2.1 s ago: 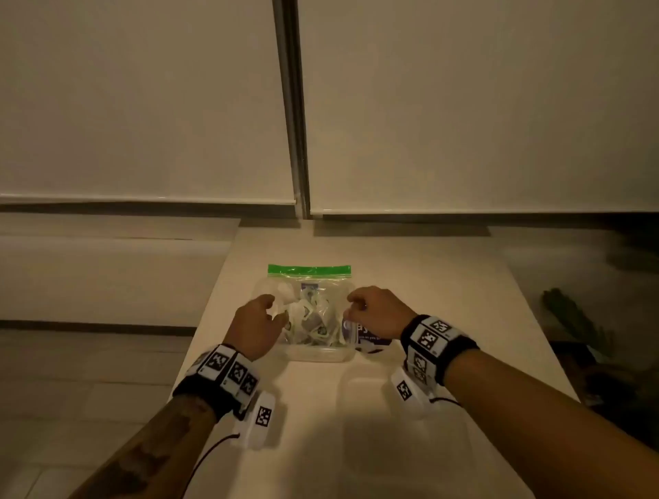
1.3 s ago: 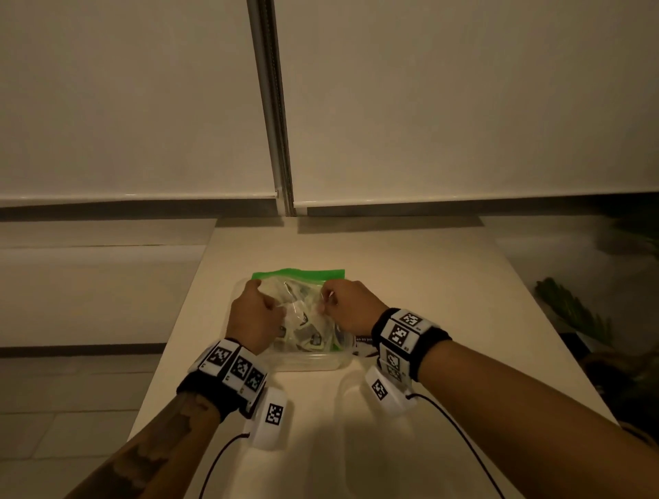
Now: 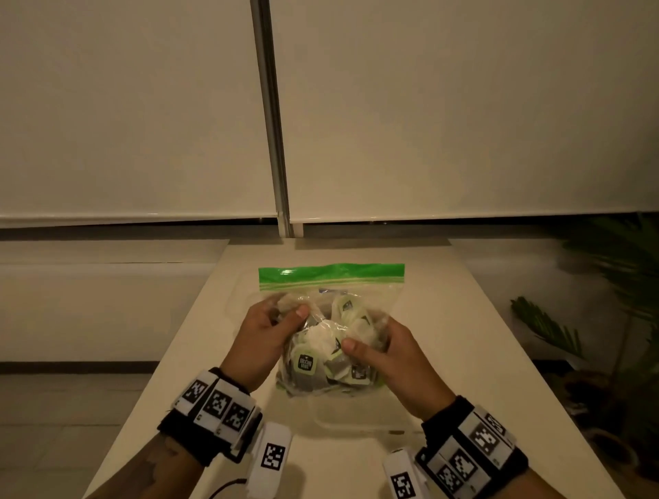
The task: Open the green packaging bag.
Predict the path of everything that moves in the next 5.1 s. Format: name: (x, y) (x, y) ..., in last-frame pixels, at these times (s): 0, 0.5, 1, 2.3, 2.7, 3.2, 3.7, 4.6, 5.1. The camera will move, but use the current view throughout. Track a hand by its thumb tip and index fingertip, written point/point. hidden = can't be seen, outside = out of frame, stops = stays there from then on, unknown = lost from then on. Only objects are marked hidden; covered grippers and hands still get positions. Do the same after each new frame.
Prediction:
clear zip bag with green seal: (329, 334) (329, 314) (332, 323) (300, 342) (287, 368) (283, 354) (310, 351) (294, 347) (286, 370)
left hand: (305, 308)/(311, 305) (284, 287)/(284, 262) (306, 278)/(314, 282) (277, 310)/(281, 299) (259, 320)/(283, 321) (281, 337)/(278, 321) (262, 336)/(267, 339) (264, 322)/(259, 314) (248, 325)/(269, 326)
right hand: (346, 344)/(348, 314) (342, 319)/(345, 299) (342, 322)/(341, 301) (327, 304)/(318, 313) (341, 348)/(326, 347) (307, 308)/(304, 313) (327, 322)/(324, 320) (317, 302)/(306, 308) (314, 320)/(314, 327)

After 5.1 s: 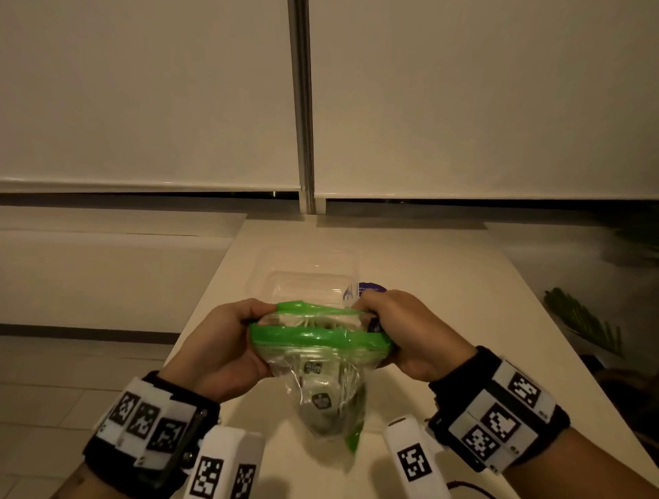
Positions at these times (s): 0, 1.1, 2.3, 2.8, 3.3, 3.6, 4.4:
clear zip bag with green seal: (323, 368) (270, 369) (268, 397) (260, 404) (267, 388) (287, 389) (306, 378)
left hand: (279, 313)/(305, 317) (226, 309)/(242, 308) (239, 344)/(240, 334) (233, 321)/(243, 347) (243, 334)/(261, 336) (268, 340)/(258, 339) (289, 416)/(279, 355)
right hand: (354, 310)/(357, 320) (302, 316)/(296, 326) (281, 320)/(283, 349) (278, 338)/(286, 368) (303, 343)/(291, 360) (322, 351)/(313, 360) (364, 361)/(358, 359)

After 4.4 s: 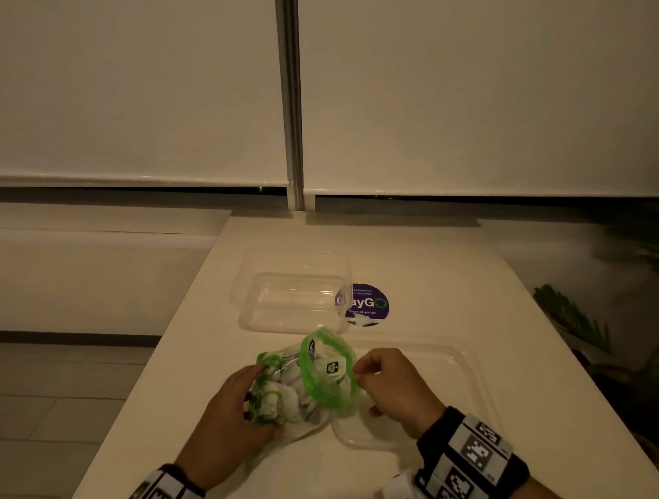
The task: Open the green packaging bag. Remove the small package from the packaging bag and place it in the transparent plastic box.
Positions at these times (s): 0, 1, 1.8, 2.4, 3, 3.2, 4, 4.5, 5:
clear zip bag with green seal: (297, 389) (311, 390) (313, 373) stops
tea bag with green tag: (334, 368) (371, 333) (393, 354) (394, 348) (447, 369) (454, 369) (452, 358) stops
left hand: (279, 437)/(268, 368) (315, 366)/(306, 323) (371, 363)/(378, 342) (382, 358)/(389, 338) (377, 386)/(383, 365) (381, 397)/(389, 378) (386, 409)/(394, 393) stops
right hand: (360, 373)/(354, 371) (377, 336)/(384, 337) (414, 343)/(406, 338) (394, 321)/(388, 322) (442, 356)/(446, 351) (451, 360)/(451, 351) (451, 347)/(450, 341) (451, 349)/(451, 341) (455, 348)/(451, 331)

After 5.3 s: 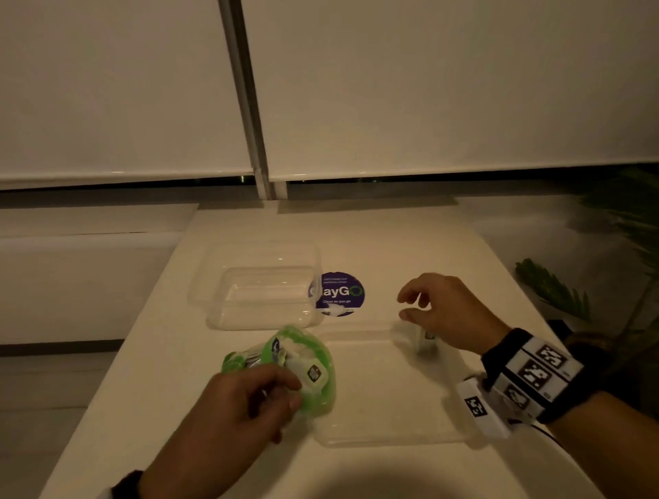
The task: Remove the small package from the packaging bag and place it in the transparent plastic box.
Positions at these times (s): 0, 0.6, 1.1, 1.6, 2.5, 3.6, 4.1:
clear zip bag with green seal: (280, 372) (267, 396) (253, 405) (270, 377) stops
tea bag with green tag: hidden (307, 372) (320, 343) (346, 352) (430, 345) hidden (430, 346)
tea bag with green tag: hidden hidden hidden (326, 348) (340, 362) (379, 343) (435, 360)
tea bag with green tag and loose string: hidden hidden hidden (315, 344) (334, 365) (310, 363) (326, 371)
left hand: (295, 398)/(304, 399) (273, 361)/(255, 380) (264, 343)/(258, 350) (313, 355)/(317, 338) (337, 388)/(342, 373) (318, 384)/(318, 370) (329, 390)/(333, 379)
right hand: (400, 313)/(397, 300) (306, 375)/(305, 354) (327, 337)/(330, 338) (349, 340)/(336, 320) (433, 334)/(431, 320) (400, 321)/(402, 341) (440, 342)/(439, 349)

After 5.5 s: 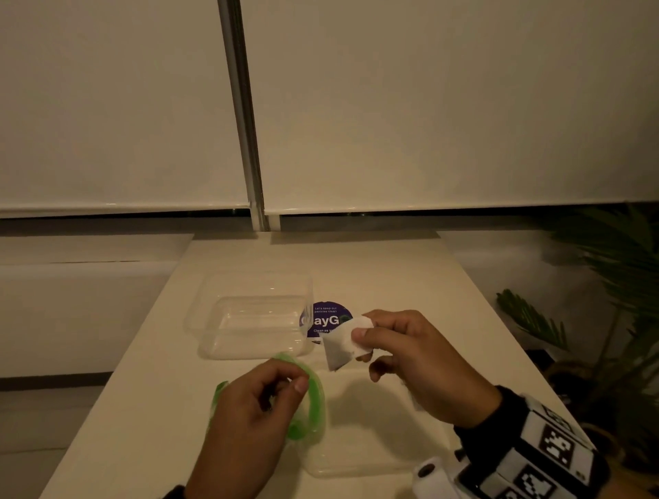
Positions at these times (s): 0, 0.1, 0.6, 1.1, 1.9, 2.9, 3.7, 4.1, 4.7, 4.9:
tea bag with green tag and loose string: (346, 344) (346, 351) (336, 327) (342, 337) (360, 322) (345, 367) (343, 395) (345, 399) (435, 403) (429, 398)
left hand: (307, 389)/(311, 382) (300, 387)/(307, 377) (320, 399)/(319, 414) (330, 398)/(334, 405) (312, 447)/(335, 420) (347, 402)/(364, 407) (321, 386)/(333, 386) (346, 389)/(329, 375) (350, 438)/(342, 426) (342, 438)/(343, 437)
right hand: (358, 337)/(354, 358) (363, 341)/(368, 370) (344, 331)/(340, 326) (348, 343)/(334, 323) (360, 308)/(351, 318) (340, 350)/(334, 361) (333, 375)/(329, 383) (354, 375)/(340, 371) (432, 393)/(434, 393) (428, 386)/(427, 383)

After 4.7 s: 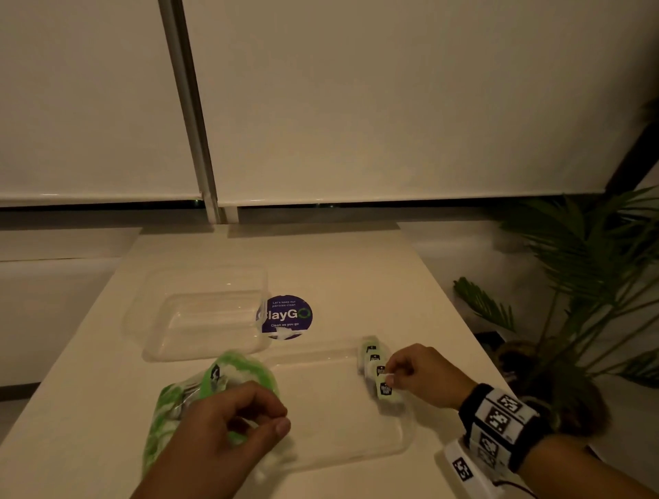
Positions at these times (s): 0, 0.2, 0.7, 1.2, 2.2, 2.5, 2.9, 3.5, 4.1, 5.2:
clear zip bag with green seal: (206, 401) (206, 401) (206, 401) (172, 441) (190, 423) (196, 428) (205, 427) (217, 439) stops
tea bag with green tag: hidden hidden hidden hidden hidden (232, 387) (252, 372) (240, 401) (221, 351) (386, 394)
small bunch of tea bags: hidden hidden hidden hidden hidden (230, 390) (247, 377) (226, 399) (220, 377) (252, 394)
left hand: (289, 436)/(283, 424) (287, 436)/(286, 434) (268, 433)/(265, 427) (162, 409)/(157, 399) (163, 426)/(165, 411) (162, 429)/(164, 413) (161, 425)/(157, 409) (216, 384)/(247, 340) (219, 382)/(220, 363) (245, 408)/(248, 374)
right hand: (385, 382)/(386, 381) (381, 374)/(381, 372) (393, 355)/(379, 351) (236, 390)/(228, 388) (226, 370)/(228, 375) (231, 368)/(233, 366) (282, 377)/(274, 369) (251, 362)/(234, 358) (248, 344)/(244, 339) (384, 383)/(383, 386)

